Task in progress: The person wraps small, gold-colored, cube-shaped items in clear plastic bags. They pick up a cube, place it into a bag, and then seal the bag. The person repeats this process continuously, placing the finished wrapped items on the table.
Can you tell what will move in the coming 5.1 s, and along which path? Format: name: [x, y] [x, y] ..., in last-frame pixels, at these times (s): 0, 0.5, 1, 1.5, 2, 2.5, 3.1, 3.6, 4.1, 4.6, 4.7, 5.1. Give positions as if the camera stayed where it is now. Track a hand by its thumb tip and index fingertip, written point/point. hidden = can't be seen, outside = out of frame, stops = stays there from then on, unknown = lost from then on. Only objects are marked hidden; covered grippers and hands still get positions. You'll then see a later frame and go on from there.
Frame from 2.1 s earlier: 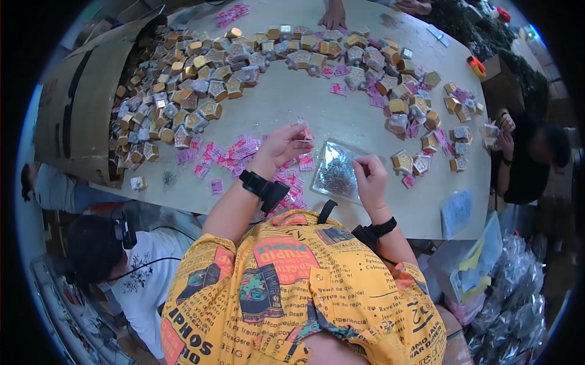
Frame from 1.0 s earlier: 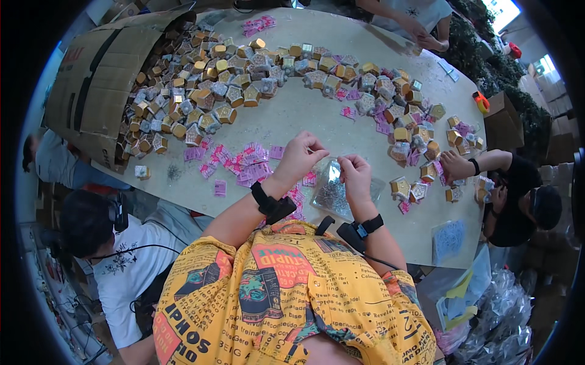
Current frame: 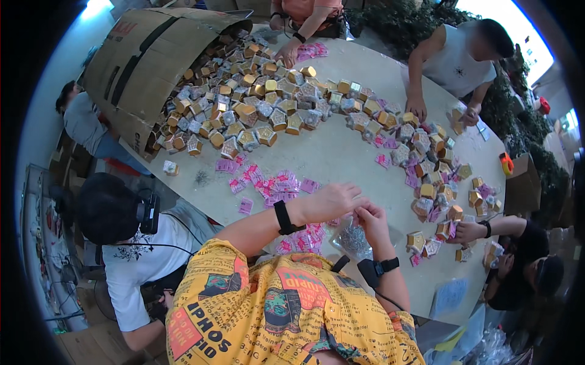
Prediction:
gold glitter house ornament: [311, 119] [311, 119] [315, 116] [348, 135] [350, 166] [351, 174] [349, 185] [383, 195] [410, 205] stops
left hand: [353, 209]/[355, 205] [349, 200]/[348, 202] [330, 126]/[313, 114] [348, 144]/[341, 130] [346, 176]/[353, 155] [345, 186]/[356, 167] [344, 197]/[353, 177] [291, 221]/[295, 210] [215, 298]/[212, 296] [215, 265]/[222, 264] [215, 265]/[223, 263] [218, 296]/[218, 293]
right hand: [358, 208]/[355, 209] [356, 203]/[355, 199] [369, 197]/[370, 196] [378, 189]/[380, 186] [369, 181]/[372, 181] [367, 191]/[370, 190] [367, 193]/[366, 196] [392, 211]/[392, 210] [361, 238]/[362, 236] [364, 236]/[364, 235] stops

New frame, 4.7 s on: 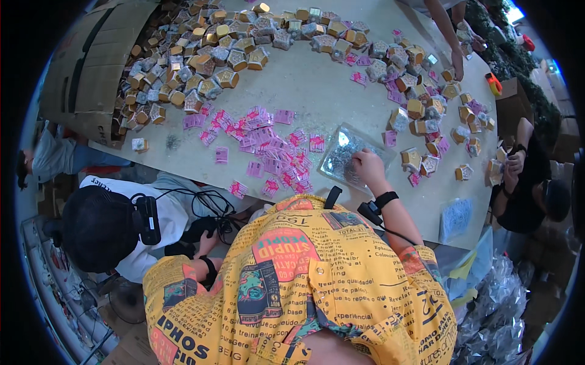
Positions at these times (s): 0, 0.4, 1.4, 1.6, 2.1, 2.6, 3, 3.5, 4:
small pink tag: hidden hidden [297, 137] [291, 138] [292, 127] [306, 124] [307, 128] [314, 141] hidden
left hand: [211, 228]/[218, 224] [222, 260]/[221, 257] [299, 146]/[294, 146] [287, 133]/[287, 134] [292, 114]/[294, 114] [302, 115]/[304, 111] [306, 112]/[306, 111] [313, 126]/[318, 118] [312, 128]/[312, 129]
right hand: [356, 159]/[355, 159] [357, 158]/[356, 157] [332, 152]/[331, 149] [316, 143]/[315, 139] [311, 131]/[308, 128] [322, 123]/[320, 122] [324, 119]/[328, 121] [325, 123]/[324, 127] [325, 130]/[322, 125]

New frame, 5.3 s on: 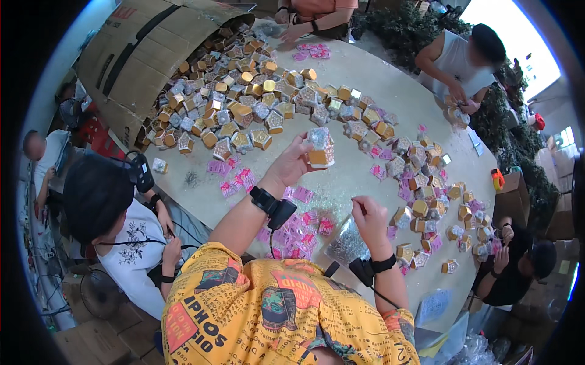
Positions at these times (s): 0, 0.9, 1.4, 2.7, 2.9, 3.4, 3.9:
gold glitter house ornament: [319, 148] [338, 199] [335, 208] [344, 219] [352, 226] hidden hidden
left hand: [313, 146]/[316, 133] [337, 213]/[343, 188] [333, 220]/[341, 201] [339, 226]/[351, 212] [344, 238]/[358, 221] [318, 228]/[330, 217] [316, 224]/[321, 215]
right hand: [356, 204]/[356, 202] [357, 211]/[361, 211] [353, 220]/[354, 218] [352, 224]/[354, 230] [356, 235]/[361, 240] [372, 242]/[373, 237] [345, 249]/[347, 248]

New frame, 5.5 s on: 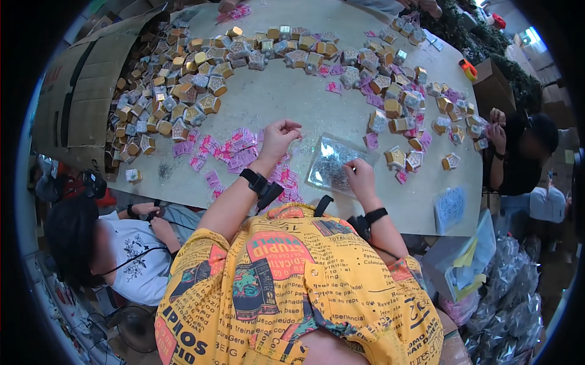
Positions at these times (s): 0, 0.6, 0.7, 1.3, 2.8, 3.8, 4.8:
gold glitter house ornament: [208, 103] [208, 103] [208, 103] [208, 103] [208, 103] [211, 100] [307, 91]
small pink tag: [299, 136] [321, 146] [322, 146] [327, 152] [331, 155] hidden hidden
left hand: [299, 132]/[301, 128] [323, 143]/[328, 139] [325, 144]/[329, 140] [329, 141]/[333, 141] [315, 142]/[316, 137] [212, 109]/[211, 100] [293, 79]/[303, 89]
right hand: [345, 170]/[348, 169] [356, 158]/[354, 161] [356, 158]/[354, 159] [346, 152]/[348, 150] [326, 141]/[328, 144] [321, 156]/[322, 152] [332, 120]/[331, 118]

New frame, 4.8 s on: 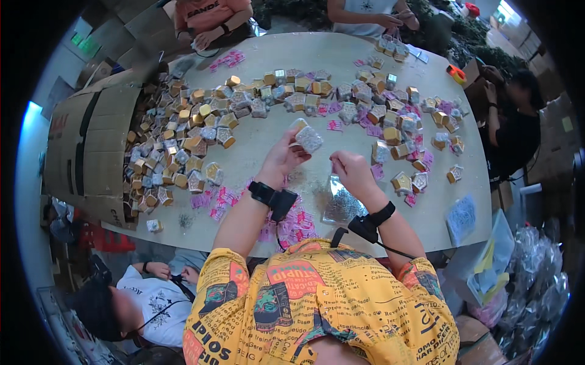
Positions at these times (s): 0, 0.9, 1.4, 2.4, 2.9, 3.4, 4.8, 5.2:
gold glitter house ornament: [307, 138] [314, 145] [313, 147] [318, 159] [404, 129] [468, 110] stops
small pink tag: hidden hidden hidden hidden [422, 133] [462, 116] stops
left hand: [293, 127]/[303, 134] [303, 138]/[311, 145] [303, 141]/[310, 147] [312, 151]/[320, 159] [293, 191]/[290, 182] [291, 200]/[290, 192] [307, 170]/[307, 170] [314, 170]/[316, 175]
right hand: [335, 162]/[333, 160] [333, 163]/[334, 160] [331, 166]/[328, 167] [333, 175]/[334, 179] [394, 160]/[397, 151] [350, 214]/[350, 213] [364, 190]/[364, 189] [360, 205]/[360, 204]

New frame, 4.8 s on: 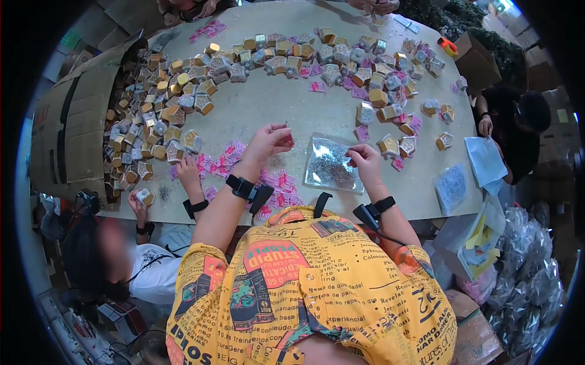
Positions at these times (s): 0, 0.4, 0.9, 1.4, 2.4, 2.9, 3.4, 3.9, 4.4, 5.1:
gold glitter house ornament: [293, 67] [293, 67] [293, 67] [293, 67] [293, 67] [293, 67] [293, 67] [295, 62] [300, 71] [295, 85]
small pink tag: [288, 140] [299, 143] [311, 142] [319, 144] [325, 155] [322, 157] hidden hidden hidden hidden
left hand: [288, 129]/[288, 129] [295, 129]/[298, 135] [307, 131]/[310, 138] [315, 132]/[320, 138] [319, 153]/[318, 151] [309, 148]/[319, 136] [312, 132]/[308, 130] [307, 76]/[303, 62] [302, 67]/[296, 62] [285, 71]/[293, 79]
right hand: [350, 151]/[349, 151] [346, 167]/[345, 166] [355, 162]/[355, 161] [344, 145]/[343, 144] [334, 143]/[331, 141] [321, 148]/[319, 148] [320, 134]/[318, 133] [331, 123]/[331, 123] [339, 121]/[338, 119] [334, 89]/[334, 86]

